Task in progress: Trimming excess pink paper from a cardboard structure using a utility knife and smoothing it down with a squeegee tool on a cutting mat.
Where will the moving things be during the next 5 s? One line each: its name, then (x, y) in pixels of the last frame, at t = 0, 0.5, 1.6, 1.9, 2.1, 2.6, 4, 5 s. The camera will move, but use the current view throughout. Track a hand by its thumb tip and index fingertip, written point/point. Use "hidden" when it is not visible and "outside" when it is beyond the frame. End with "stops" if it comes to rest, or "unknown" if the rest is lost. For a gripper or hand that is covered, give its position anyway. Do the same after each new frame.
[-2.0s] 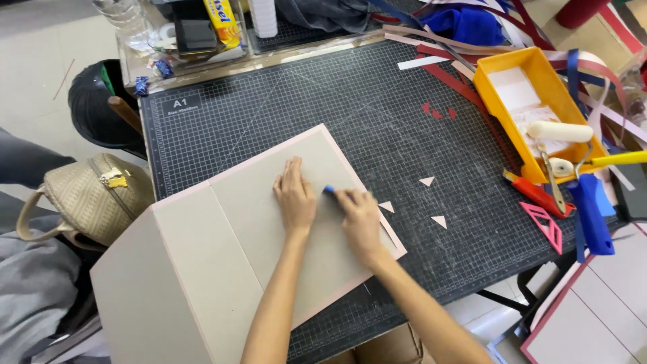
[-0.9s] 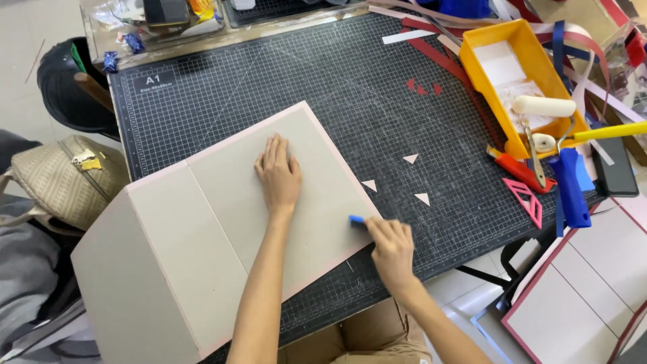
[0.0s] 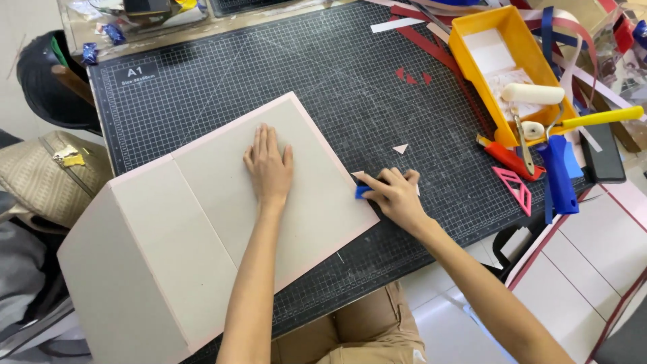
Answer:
blue squeegee: (364, 191) (373, 216) (383, 210) (356, 184) (373, 211) (351, 187) (279, 83) (260, 81)
right hand: (365, 196)/(359, 178) (373, 217)/(366, 205) (378, 216)/(370, 203) (356, 191)/(350, 176) (372, 210)/(366, 197) (352, 189)/(346, 175) (278, 85)/(274, 69) (269, 81)/(262, 62)

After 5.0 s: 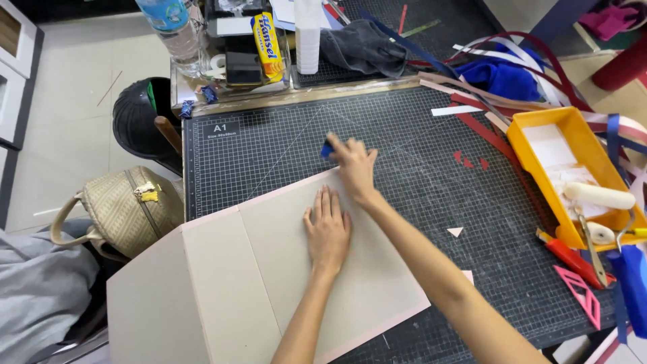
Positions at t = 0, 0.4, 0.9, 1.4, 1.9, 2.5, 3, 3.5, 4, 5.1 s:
grey cardboard cover with folded pink edges: (238, 293) (235, 294) (240, 295) (242, 297) (243, 297) (238, 293) (238, 299) (242, 299) (235, 328) outside
blue squeegee: (329, 150) (325, 155) (337, 156) (359, 185) (422, 315) (345, 153) (402, 266) (430, 273) (421, 306) outside
left hand: (346, 212)/(337, 193) (346, 213)/(336, 193) (347, 213)/(337, 193) (346, 213)/(337, 193) (345, 213)/(336, 193) (345, 213)/(336, 194) (345, 214)/(336, 195) (359, 300)/(342, 268) (382, 355)/(372, 320) outside
right hand: (336, 150)/(334, 133) (333, 156)/(330, 137) (338, 156)/(335, 138) (359, 187)/(352, 169) (429, 316)/(415, 297) (345, 157)/(342, 140) (406, 270)/(396, 250) (428, 264)/(428, 274) (409, 293)/(407, 296) outside

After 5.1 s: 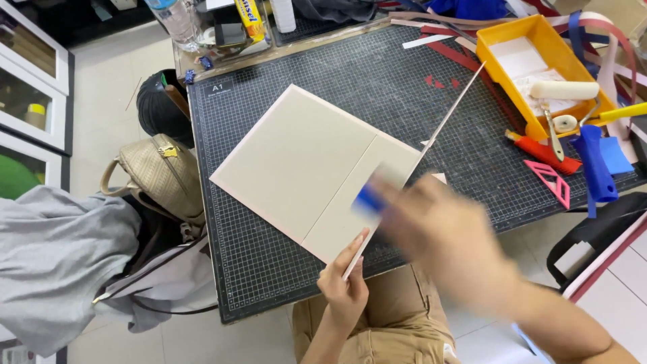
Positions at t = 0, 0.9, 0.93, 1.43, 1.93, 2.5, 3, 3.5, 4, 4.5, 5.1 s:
grey cardboard cover with folded pink edges: (362, 202) (369, 195) (369, 195) (369, 193) (374, 196) (408, 191) (630, 255) outside outside outside outside
blue squeegee: (369, 200) (513, 40) (515, 37) (479, 137) hidden hidden (473, 162) stops
cardboard cover with dark red edges: (617, 288) (617, 288) (617, 288) (617, 288) (617, 288) (617, 288) (617, 288) (617, 288) (617, 288) (617, 288) outside
left hand: (354, 263)/(359, 240) (368, 259)/(367, 242) (368, 260)/(368, 243) (376, 264)/(373, 248) (386, 265)/(383, 240) (361, 292)/(379, 284) outside outside/(519, 363) (494, 333)/(501, 334) (506, 335)/(507, 337) (562, 304)/(539, 288)
right hand: (385, 216)/(380, 177) (510, 46)/(514, 16) (517, 40)/(521, 11) (474, 131)/(468, 120) (547, 201)/(495, 178) (623, 300)/(619, 259) unknown

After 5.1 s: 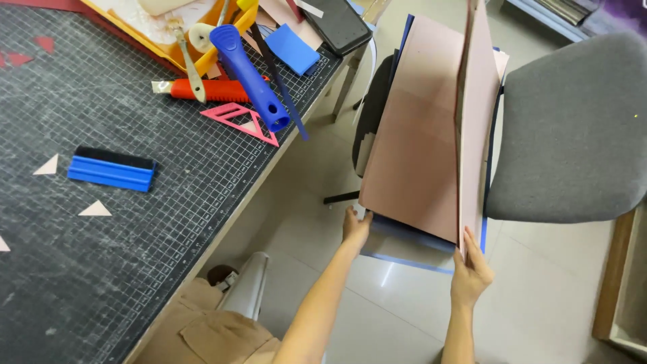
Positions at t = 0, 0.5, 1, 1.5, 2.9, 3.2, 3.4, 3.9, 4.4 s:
grey cardboard cover with folded pink edges: (477, 131) (469, 152) (444, 153) (394, 173) stops
grey cardboard cover with untrimmed pink paper: (414, 136) (414, 132) (370, 227) (254, 350) hidden outside outside outside outside
pink corner template: (241, 122) (241, 122) (241, 122) (241, 122) (241, 122) (241, 122) (241, 122) (246, 109) outside
cardboard cover with dark red edges: (462, 136) (444, 129) (393, 103) (380, 112) (380, 112) (380, 112) (380, 112) (380, 112) hidden
left hand: (369, 214)/(352, 207) (381, 195)/(381, 198) (356, 277)/(353, 275) (293, 339)/(283, 346) unknown
right hand: (456, 250)/(466, 235) (455, 268)/(459, 256) (431, 221)/(414, 211) (385, 332)/(381, 273) outside (35, 137)/(39, 101) (28, 168)/(26, 145) (265, 117)/(266, 113) outside

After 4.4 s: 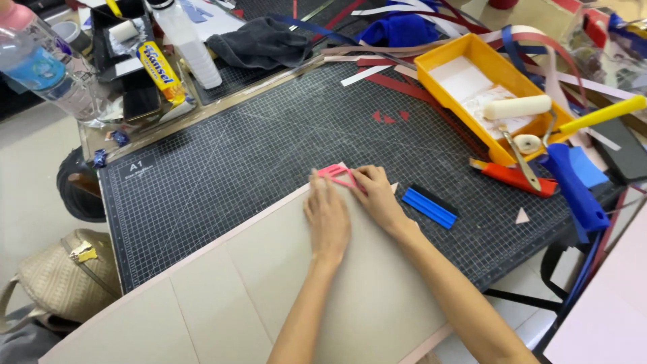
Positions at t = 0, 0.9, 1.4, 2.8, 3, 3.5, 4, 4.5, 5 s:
grey cardboard cover with untrimmed pink paper: (222, 318) (219, 308) (219, 308) (219, 308) (219, 308) (219, 308) (230, 329) (206, 313) (207, 313)
pink corner template: (339, 176) (336, 175) (337, 176) (335, 175) (334, 174) (335, 174) (356, 174) (401, 243) (389, 241)
red utility knife: (514, 177) (514, 177) (508, 182) (365, 163) (369, 153) (423, 142) (356, 153) (428, 239) (413, 242)
left hand: (338, 200)/(322, 176) (363, 203)/(349, 176) (364, 202)/(348, 177) (362, 202)/(349, 176) (362, 203)/(349, 175) (362, 205)/(346, 174) outside/(406, 338) (375, 302)/(368, 266) (393, 256)/(396, 222)
right hand: (348, 186)/(349, 173) (420, 216)/(429, 184) (485, 184)/(491, 169) (378, 167)/(354, 163) (379, 159)/(357, 152) (415, 169)/(413, 141) (360, 178)/(367, 172) (408, 246)/(415, 246) (392, 249)/(404, 243)

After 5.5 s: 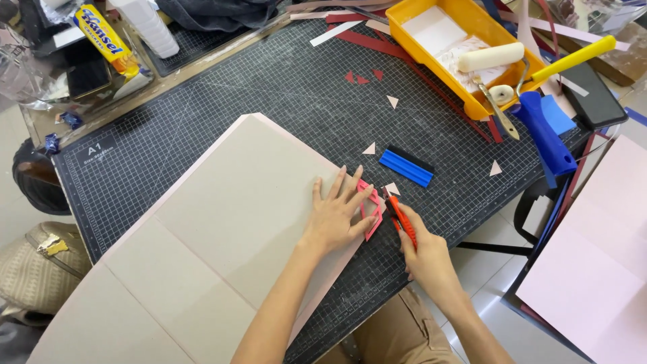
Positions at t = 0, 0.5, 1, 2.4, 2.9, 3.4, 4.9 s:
grey cardboard cover with untrimmed pink paper: (187, 298) (187, 298) (187, 298) hidden hidden (157, 336) (158, 325)
pink corner template: (372, 208) (369, 208) (370, 210) (393, 196) (406, 198) (299, 192) (276, 165)
red utility knife: (403, 222) (394, 222) (444, 259) (406, 181) (433, 187) (317, 166) (294, 149)
right hand: (402, 232)/(400, 205) (395, 237)/(388, 210) (442, 260)/(429, 231) (393, 211)/(409, 195) (413, 206)/(424, 195) (311, 195)/(320, 186) (302, 155)/(280, 148)

